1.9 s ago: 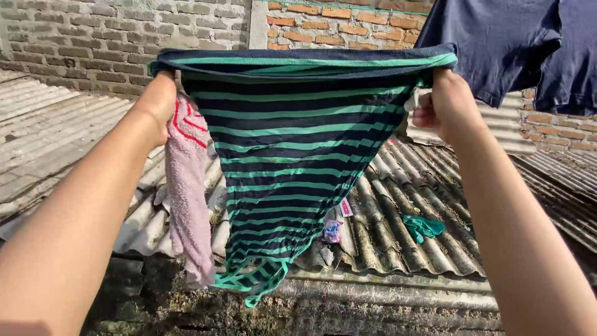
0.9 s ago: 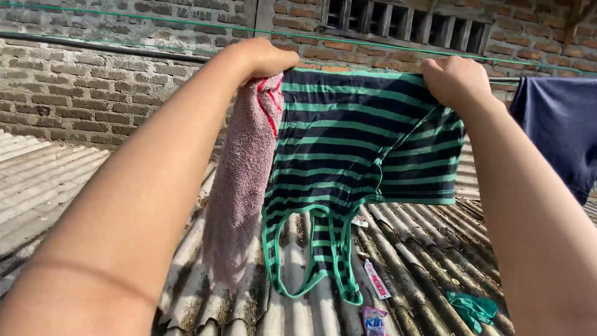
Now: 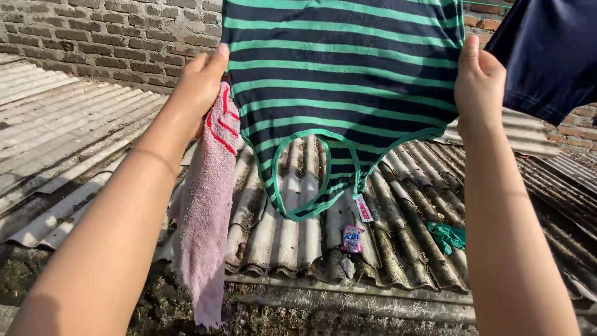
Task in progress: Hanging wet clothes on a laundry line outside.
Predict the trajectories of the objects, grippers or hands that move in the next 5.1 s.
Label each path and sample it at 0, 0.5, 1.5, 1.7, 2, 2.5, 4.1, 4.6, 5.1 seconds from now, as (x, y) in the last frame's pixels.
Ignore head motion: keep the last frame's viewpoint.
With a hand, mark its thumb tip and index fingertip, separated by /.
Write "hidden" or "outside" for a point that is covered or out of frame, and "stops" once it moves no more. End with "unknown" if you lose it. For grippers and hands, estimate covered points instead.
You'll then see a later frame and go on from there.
green and navy striped tank top: (340, 79) (343, 88) (398, 79) (397, 51) (409, 60) stops
small pink towel: (207, 205) (216, 236) (266, 159) (275, 151) (292, 163) (290, 166) (288, 78) (295, 72) (302, 96)
left hand: (219, 48)/(223, 69) (242, 96)/(239, 101) (286, 5)/(274, 24) (308, 16)/(294, 43) (304, 12)/(292, 43) (288, 72)/(286, 73) outside/(223, 26) unknown
right hand: (471, 40)/(459, 74) (447, 66)/(453, 67) outside (398, 21)/(407, 23) (299, 82)/(298, 68) (301, 72)/(290, 57) (345, 4)/(353, 22) (370, 18)/(372, 13) unknown

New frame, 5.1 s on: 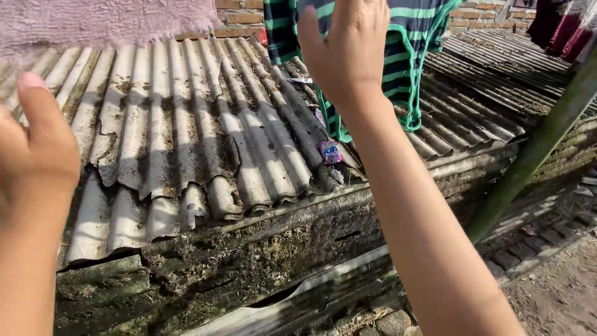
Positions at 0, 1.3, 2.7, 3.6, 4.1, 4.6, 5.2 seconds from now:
black plastic tub with handles: hidden hidden (568, 253) (568, 253) (578, 262) (571, 268) outside
left hand: (54, 94)/(32, 93) (492, 301)/(482, 304) (566, 265)/(562, 271) outside (596, 277)/(593, 280) (581, 267)/(579, 265) outside

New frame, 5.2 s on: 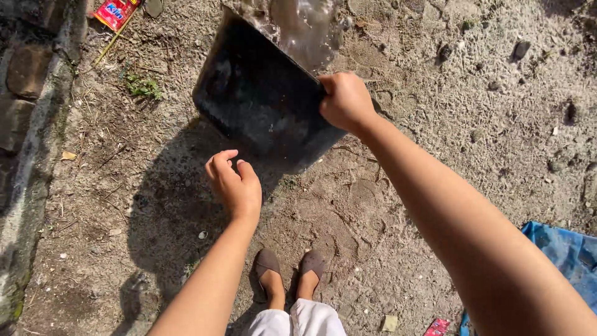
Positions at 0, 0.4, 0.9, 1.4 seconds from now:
black plastic tub with handles: (266, 98) (273, 79) (318, 78) (282, 163)
left hand: (240, 161)/(232, 152) (244, 148)/(232, 147) (280, 63)/(263, 122) (312, 260)/(246, 264)
right hand: (328, 101)/(317, 97) (330, 121)/(316, 102) (344, 156)/(337, 140) (378, 199)/(344, 168)

